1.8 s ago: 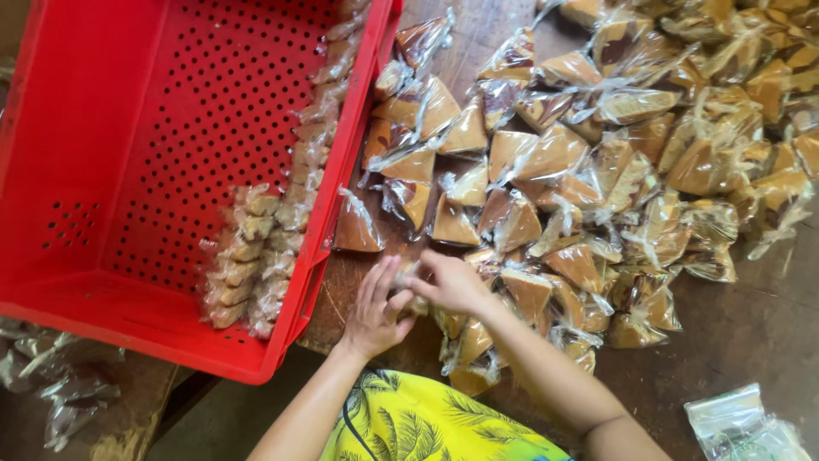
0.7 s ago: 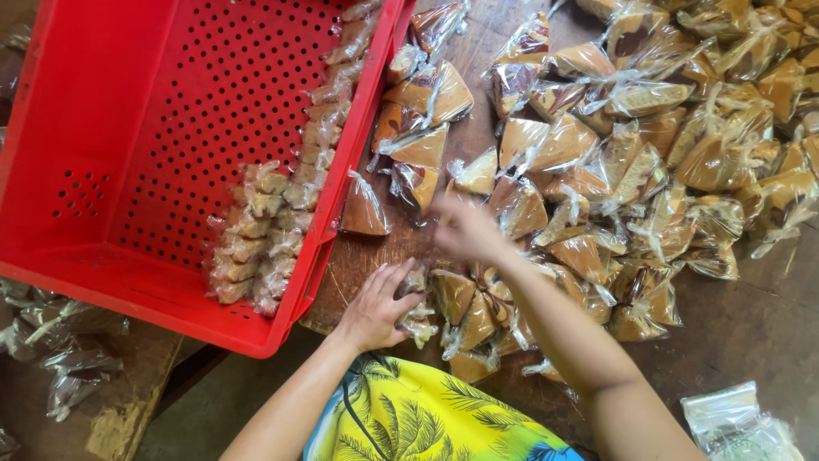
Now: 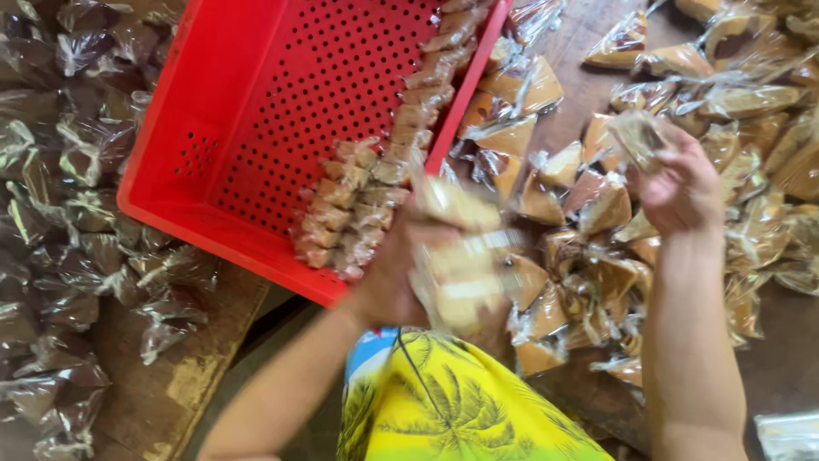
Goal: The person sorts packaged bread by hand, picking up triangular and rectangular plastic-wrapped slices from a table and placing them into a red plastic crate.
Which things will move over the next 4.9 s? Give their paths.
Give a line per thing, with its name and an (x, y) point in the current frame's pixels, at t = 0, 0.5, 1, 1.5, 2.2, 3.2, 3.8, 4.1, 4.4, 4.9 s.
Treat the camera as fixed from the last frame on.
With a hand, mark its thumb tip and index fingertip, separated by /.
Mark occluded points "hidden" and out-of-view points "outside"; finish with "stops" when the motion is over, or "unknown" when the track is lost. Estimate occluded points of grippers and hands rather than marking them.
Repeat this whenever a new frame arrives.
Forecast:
stack of wrapped bread slices: (461, 260) (366, 170) (355, 153) (344, 162) stops
wrapped marbled bread slice: (642, 141) (434, 104) (353, 93) (383, 127) (361, 109) stops
bunch of wrapped bread wedges: hidden hidden hidden hidden (572, 276) (468, 286) (460, 300) (480, 329) (455, 294) (446, 291)
wrapped triangular bread slice: hidden hidden hidden hidden (679, 153) (679, 153) (637, 167) (514, 289) hidden hidden
left hand: (473, 314)/(474, 265) (346, 188)/(374, 144) (359, 88)/(337, 54) (383, 75)/(394, 95) (331, 70)/(330, 57) (483, 292)/(489, 253) (457, 302)/(465, 281) (487, 337)/(492, 310) (472, 319)/(468, 281) (448, 308)/(442, 259)
right hand: (654, 158)/(643, 132) (468, 138)/(464, 115) (362, 109)/(361, 99) (408, 243)/(405, 225) (567, 271)/(575, 258) (509, 252)/(509, 242) (589, 187)/(608, 169) (476, 276)/(459, 278) (501, 216)/(507, 213) (608, 119)/(632, 87)

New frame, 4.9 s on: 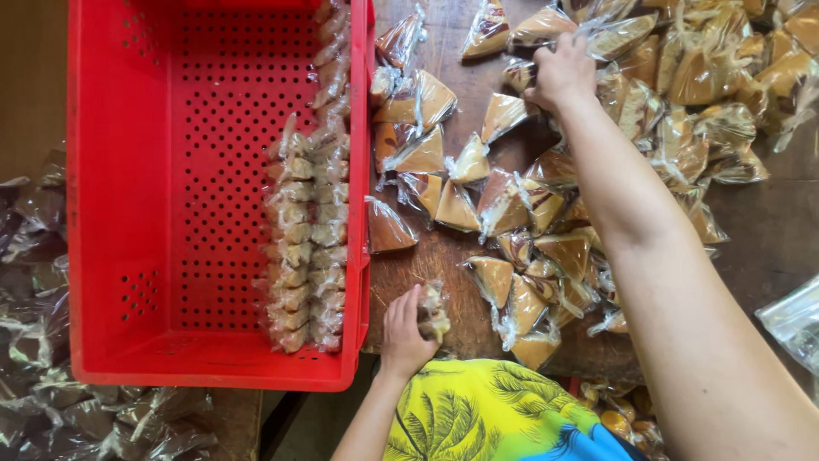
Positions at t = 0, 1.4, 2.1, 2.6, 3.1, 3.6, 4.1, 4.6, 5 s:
bunch of wrapped bread wedges: (433, 311) (463, 325) (164, 230) (294, 118) (290, 130) (281, 136) stops
wrapped golden bread slices: hidden hidden (597, 128) (508, 61) (286, 71) (297, 82) (282, 54) stops
wrapped triangular bread slice: hidden (552, 109) (552, 109) (552, 109) (552, 109) (552, 109) (552, 109) (545, 96) (552, 76)
left hand: (438, 329)/(414, 286) (474, 355)/(470, 312) (219, 263)/(160, 205) (294, 138)/(287, 92) (281, 74)/(253, 40) (287, 61)/(295, 60) (248, 122)/(238, 97) (343, 280)/(338, 255) (417, 316)/(407, 289)
right hand: (529, 96)/(540, 59) (752, 63)/(765, 58) (569, 102)/(603, 77) (499, 48)/(509, 31) (290, 60)/(295, 50) (435, 123)/(438, 110) (557, 133)/(565, 116) (544, 65)/(574, 38) (540, 92)/(566, 68)

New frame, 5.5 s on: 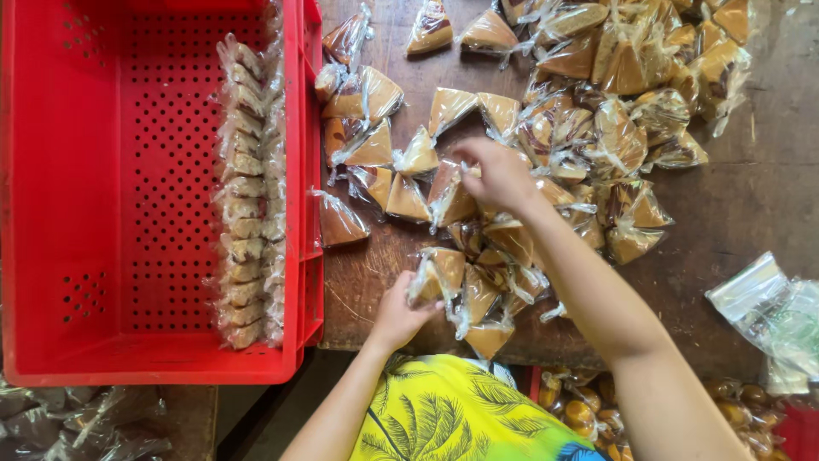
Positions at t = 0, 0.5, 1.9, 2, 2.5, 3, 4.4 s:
stack of wrapped bread wedges: (427, 284) (434, 316) (423, 299) (420, 302) (435, 299) (432, 301) (425, 316)
left hand: (442, 306)/(423, 285) (440, 330)/(429, 316) (431, 313)/(419, 294) (429, 314)/(418, 291) (436, 314)/(420, 274) (436, 312)/(421, 282) (432, 330)/(427, 303)
right hand: (467, 172)/(455, 151) (460, 214)/(471, 177) (500, 177)/(508, 151) (511, 172)/(515, 161) (465, 195)/(480, 175) (466, 227)/(456, 210) (456, 242)/(469, 228)

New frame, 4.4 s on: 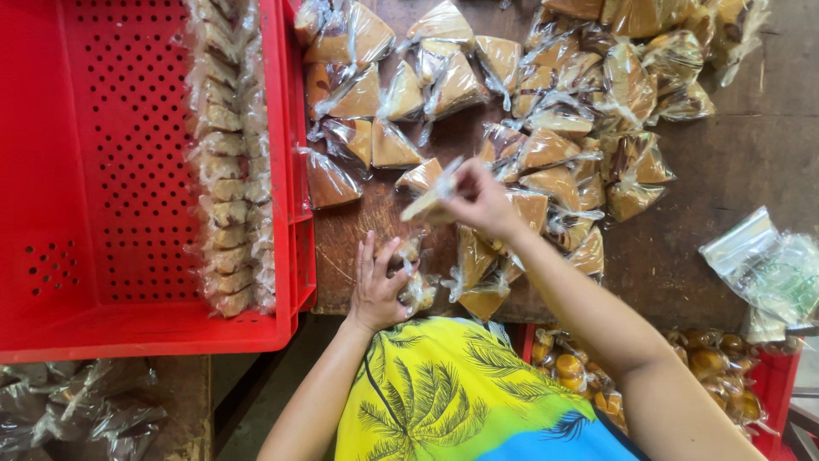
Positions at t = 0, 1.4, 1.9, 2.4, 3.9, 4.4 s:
stack of wrapped bread wedges: (412, 279) (375, 299) (259, 335) (94, 213) outside outside
pair of wrapped marbled slices: hidden (561, 105) (430, 190) (390, 236) (377, 292) (308, 244)
left hand: (420, 292)/(414, 265) (399, 315)/(384, 262) (252, 348)/(282, 266) (142, 218)/(169, 171) outside (261, 258)/(308, 206)
right hand: (443, 200)/(457, 184) (594, 144)/(593, 108) (431, 195)/(406, 188) (406, 252)/(404, 214) (401, 306)/(411, 271) (355, 278)/(355, 231)

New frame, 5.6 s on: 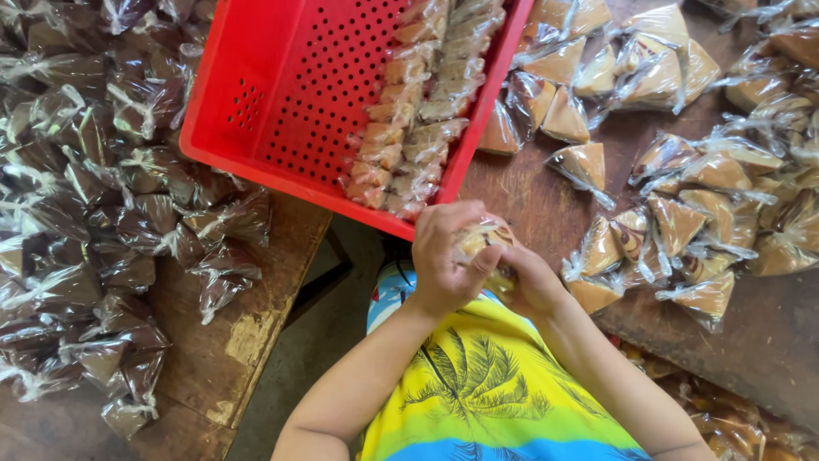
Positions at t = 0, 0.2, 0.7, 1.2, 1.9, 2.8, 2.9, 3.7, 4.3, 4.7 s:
pair of wrapped marbled slices: (484, 246) (469, 230) (390, 181) (411, 196) (394, 201) stops
pair of wrapped bread slices: hidden hidden hidden hidden (748, 234) (580, 240) (543, 220) (428, 145) (412, 157) (401, 159)
wrapped triangular bread slice: (591, 295) (591, 295) (591, 295) (591, 295) (591, 295) hidden hidden hidden (592, 283) (623, 298)
left hand: (495, 250)/(461, 208) (456, 214)/(441, 200) (381, 182)/(400, 151) (399, 196)/(405, 178) (586, 305)/(593, 284) (548, 202)/(549, 206) (532, 176)/(528, 191) (416, 118)/(427, 97) (414, 166)/(434, 126) (603, 313)/(631, 281)
right hand: (497, 243)/(472, 218) (470, 246)/(467, 201) (402, 203)/(388, 180) (612, 149)/(633, 120) outside/(799, 198) (617, 252)/(611, 215) (573, 227)/(566, 172) (429, 151)/(426, 99) (594, 313)/(619, 285) (599, 308)/(625, 297)

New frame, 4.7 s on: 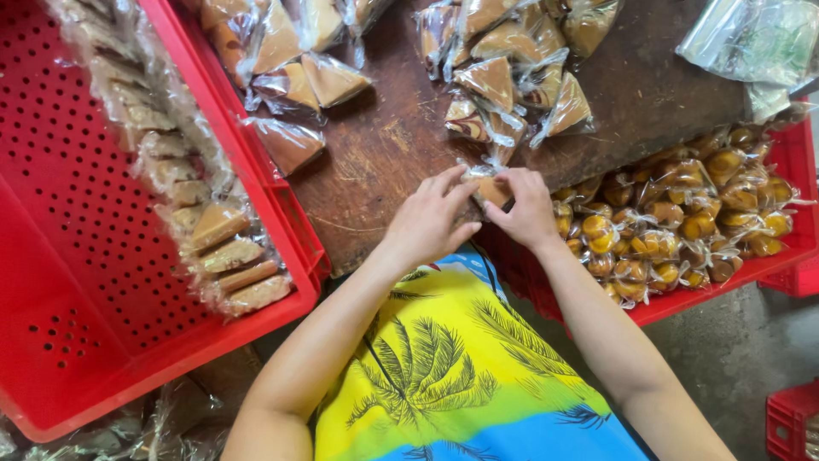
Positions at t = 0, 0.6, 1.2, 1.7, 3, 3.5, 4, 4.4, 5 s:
wrapped triangular bread slice: (490, 190) (507, 196) (341, 221) (182, 188) (192, 207) stops
wrapped chocolate-swirl bread slice: (466, 119) (462, 129) hidden hidden (185, 172) stops
wrapped golden bread wedge: hidden hidden hidden hidden (407, 113) (383, 171) (123, 135) (141, 154) (134, 146)
wrapped brown triangular slice: (290, 145) (290, 145) (290, 145) hidden (270, 134) (351, 130) (95, 120) (121, 135) (116, 117)
left hand: (476, 225)/(475, 181) (454, 154)/(447, 133) (261, 241)/(252, 222) (78, 163)/(97, 147) (319, 156)/(298, 126) (354, 164)/(342, 163) (22, 144)/(44, 131) (83, 137)/(95, 123) (43, 144)/(59, 132)
right hand: (488, 204)/(499, 179) (516, 202)/(499, 177) (361, 195)/(326, 171) (171, 221)/(128, 154) (419, 109)/(414, 106) (391, 121)/(351, 122) (129, 151)/(115, 71) (158, 154)/(70, 117) (152, 62)/(124, 44)

